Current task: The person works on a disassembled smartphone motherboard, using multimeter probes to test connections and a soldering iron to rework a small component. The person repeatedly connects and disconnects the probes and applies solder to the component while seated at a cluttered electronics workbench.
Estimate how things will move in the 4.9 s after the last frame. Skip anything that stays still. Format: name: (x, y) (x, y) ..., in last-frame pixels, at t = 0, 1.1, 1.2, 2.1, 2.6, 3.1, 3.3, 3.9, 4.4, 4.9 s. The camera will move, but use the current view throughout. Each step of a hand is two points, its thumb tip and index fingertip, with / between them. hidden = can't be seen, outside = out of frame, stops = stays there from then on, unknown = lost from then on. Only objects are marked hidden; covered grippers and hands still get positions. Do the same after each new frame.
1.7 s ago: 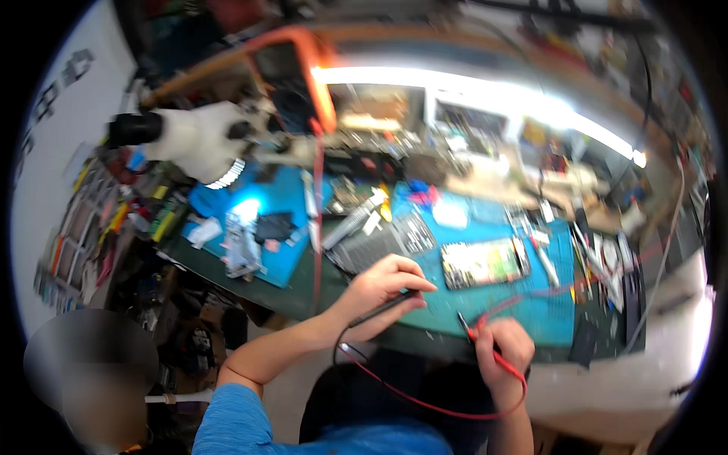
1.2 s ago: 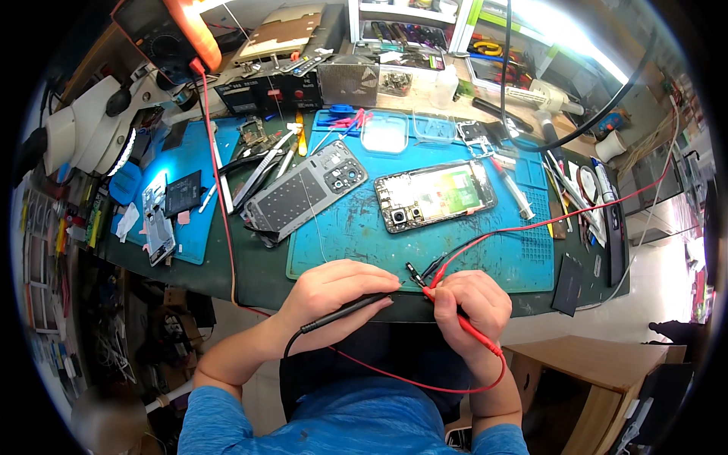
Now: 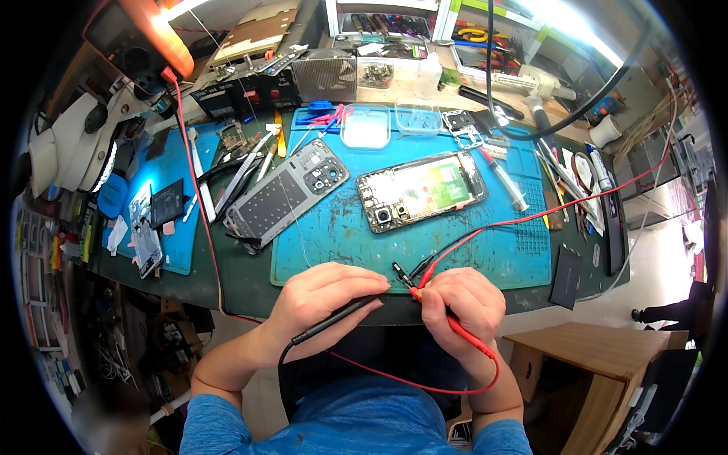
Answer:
red multimeter probe: (457, 326) (463, 319) (460, 322) (456, 325) (457, 323) (461, 320) (462, 321) (475, 325) (456, 328) (450, 318)
right hand: (422, 287)/(429, 297) (433, 286)/(435, 293) (429, 285)/(432, 293) (423, 289)/(427, 299) (423, 287)/(427, 296) (430, 285)/(430, 293) (432, 286)/(432, 294) (444, 316)/(451, 288) (421, 305)/(425, 281) (419, 293)/(420, 270)

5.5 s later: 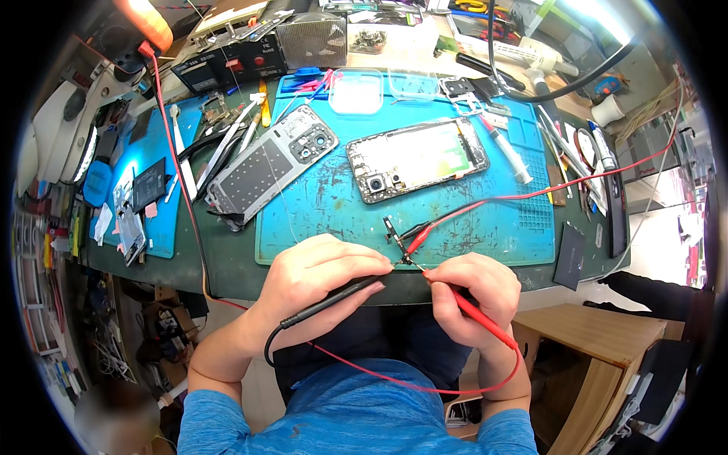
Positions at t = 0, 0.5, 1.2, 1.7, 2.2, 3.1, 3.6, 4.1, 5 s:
black multimeter probe: (330, 300) (329, 301) (326, 300) (329, 301) (346, 289) (332, 298) (320, 299) (329, 259) (355, 288)
red multimeter probe: (473, 312) (469, 310) (466, 312) (464, 308) (468, 297) (466, 309) (449, 260) (475, 252) (498, 266)
small narrow black circuit board: (397, 240) (397, 240) (397, 240) (397, 240) (397, 240) (397, 240) (408, 244) (422, 223) (441, 245)
power lead with red and black alligator clips: (416, 237) (416, 237) (416, 237) (416, 237) (416, 237) (416, 237) (424, 243) (439, 237) (460, 261)
left hand: (374, 288)/(385, 269) (373, 290)/(384, 270) (370, 292)/(380, 273) (373, 290)/(383, 272) (384, 284)/(391, 267) (373, 288)/(384, 271) (362, 285)/(376, 268) (398, 236)/(404, 204) (424, 259)/(431, 225)
right hand: (431, 281)/(432, 277) (426, 279)/(428, 278) (424, 279)/(427, 279) (426, 278)/(426, 278) (435, 273)/(433, 274) (427, 277)/(429, 277) (425, 252)/(421, 219) (430, 245)/(435, 222) (446, 295)/(447, 240)

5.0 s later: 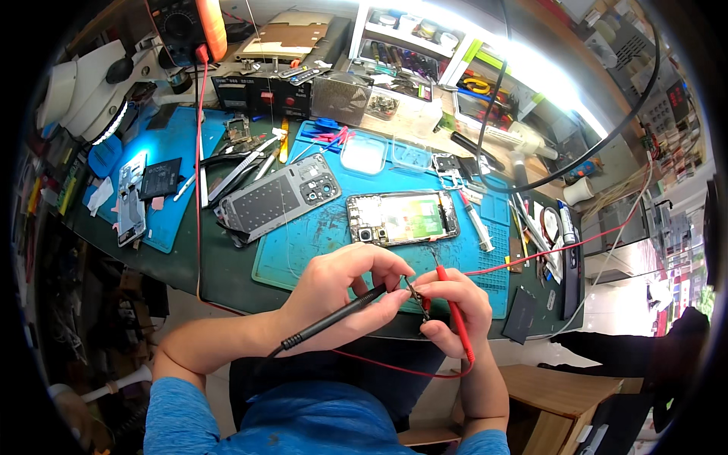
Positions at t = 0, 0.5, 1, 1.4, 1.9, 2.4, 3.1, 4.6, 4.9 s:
black multimeter probe: (337, 315) (331, 322) (335, 331) (331, 325) (307, 294) (308, 295) (327, 322) (341, 340) (343, 338)
red multimeter probe: (455, 313) (458, 313) (456, 314) (453, 318) (439, 317) (440, 317) (453, 306) (456, 317) (456, 316)
small narrow black circuit board: (413, 290) (412, 293) (408, 297) (407, 297) (397, 290) (395, 284) (403, 299) (437, 319) (439, 312)
left hand: (396, 300)/(406, 274) (386, 297)/(391, 277) (382, 294)/(385, 282) (382, 291)/(383, 270) (382, 298)/(388, 298) (381, 298)/(388, 293) (387, 310)/(397, 287) (402, 325)/(408, 308) (402, 321)/(409, 302)
right hand: (410, 331)/(417, 288) (419, 320)/(419, 287) (413, 324)/(417, 292) (401, 331)/(416, 293) (387, 325)/(407, 291) (391, 316)/(407, 287) (404, 312)/(409, 273) (404, 321)/(423, 303) (406, 319)/(423, 300)

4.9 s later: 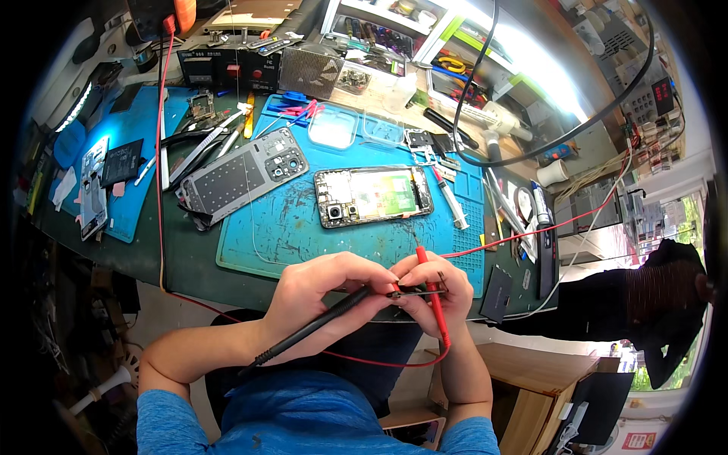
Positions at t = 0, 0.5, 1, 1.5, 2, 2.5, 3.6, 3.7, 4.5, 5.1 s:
black multimeter probe: (316, 324) (312, 308) (317, 323) (316, 324) (308, 303) (292, 288) (294, 324) (294, 323) (301, 323) (310, 315)
red multimeter probe: (433, 296) (434, 297) (432, 295) (424, 300) (419, 294) (420, 290) (399, 283) (401, 282) (434, 281) (430, 272)
small narrow black circuit board: (416, 292) (412, 280) (411, 282) (401, 276) (385, 259) (375, 257) (363, 263) stops
power lead with red and black alligator clips: (400, 289) (405, 288) (409, 288) (400, 285) (379, 279) (376, 275) (370, 278) (371, 277) (378, 279) (378, 279)
left hand: (377, 304)/(384, 283) (375, 295)/(383, 262) (371, 299)/(383, 269) (374, 291)/(382, 276) (362, 277)/(364, 266) (355, 268)/(362, 253) (333, 309)/(339, 294) (333, 307)/(340, 293) (337, 307)/(341, 294) (348, 301)/(349, 290)
right hand: (381, 301)/(398, 281) (380, 300)/(395, 277) (379, 297)/(391, 276) (376, 297)/(383, 277) (379, 278)/(384, 265) (378, 272)/(383, 264) (370, 276)/(381, 261) (373, 275)/(380, 252) (385, 270)/(382, 265) (392, 262)/(386, 264)

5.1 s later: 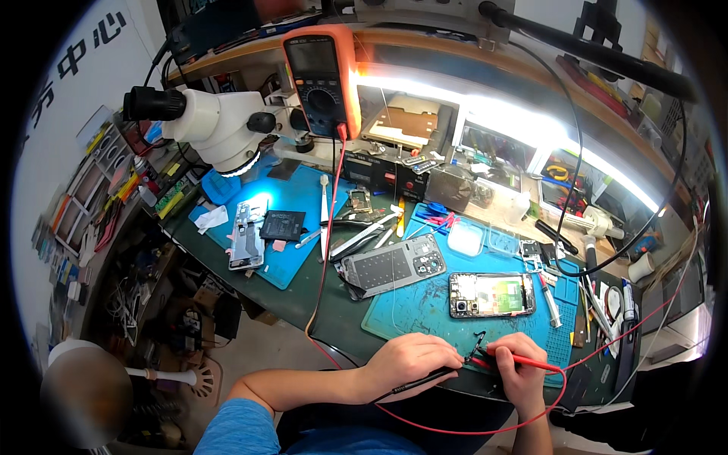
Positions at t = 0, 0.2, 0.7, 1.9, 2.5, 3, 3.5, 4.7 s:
black multimeter probe: (421, 381) (421, 381) (424, 379) (405, 372) (385, 373) (400, 385) (417, 372) (422, 380)
red multimeter probe: (523, 361) (525, 359) (526, 359) (506, 355) (476, 370) (415, 351) (432, 355) (441, 360)
small narrow black circuit board: (475, 346) (475, 346) (475, 346) (475, 346) (475, 346) (475, 346) (485, 333) (492, 351)
left hand: (454, 376)/(457, 367) (453, 375)/(458, 366) (453, 375)/(459, 366) (436, 371)/(441, 361) (423, 356)/(434, 358) (434, 347)/(454, 340) (466, 342)/(474, 334) (468, 354)/(481, 345)
right hand: (496, 349)/(491, 351) (496, 347)/(491, 350) (498, 347)/(493, 348) (480, 345)/(477, 343) (484, 346)/(494, 324) (482, 357)/(492, 339) (480, 354)/(484, 342) (483, 365)/(491, 358)

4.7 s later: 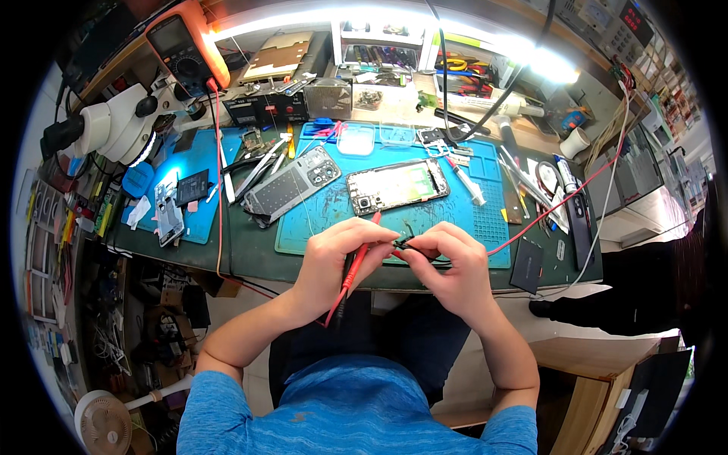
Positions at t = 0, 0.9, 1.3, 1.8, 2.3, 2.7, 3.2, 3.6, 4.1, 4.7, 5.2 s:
black multimeter probe: (345, 287) (340, 291) (320, 309) (360, 307) (366, 317) (372, 307) (358, 293) (361, 293) (366, 289) (378, 280) (376, 281)
red multimeter probe: (357, 262) (352, 260) (343, 274) (388, 281) (465, 233) (463, 242) stops
left hand: (384, 249)/(392, 236) (377, 249)/(382, 243) (370, 282)/(369, 258) (390, 294)/(390, 265) (395, 288)/(399, 255) (399, 283)/(401, 251) (381, 278)/(387, 255) (385, 276)/(386, 258) (387, 274)/(388, 258) stops
right hand: (403, 257)/(409, 248) (407, 252)/(413, 242) (409, 254)/(417, 237) (401, 259)/(396, 240) (426, 230)/(421, 225) (422, 232)/(420, 233) (421, 233)/(420, 233) (418, 232)/(418, 234) (422, 232)/(421, 232) stops

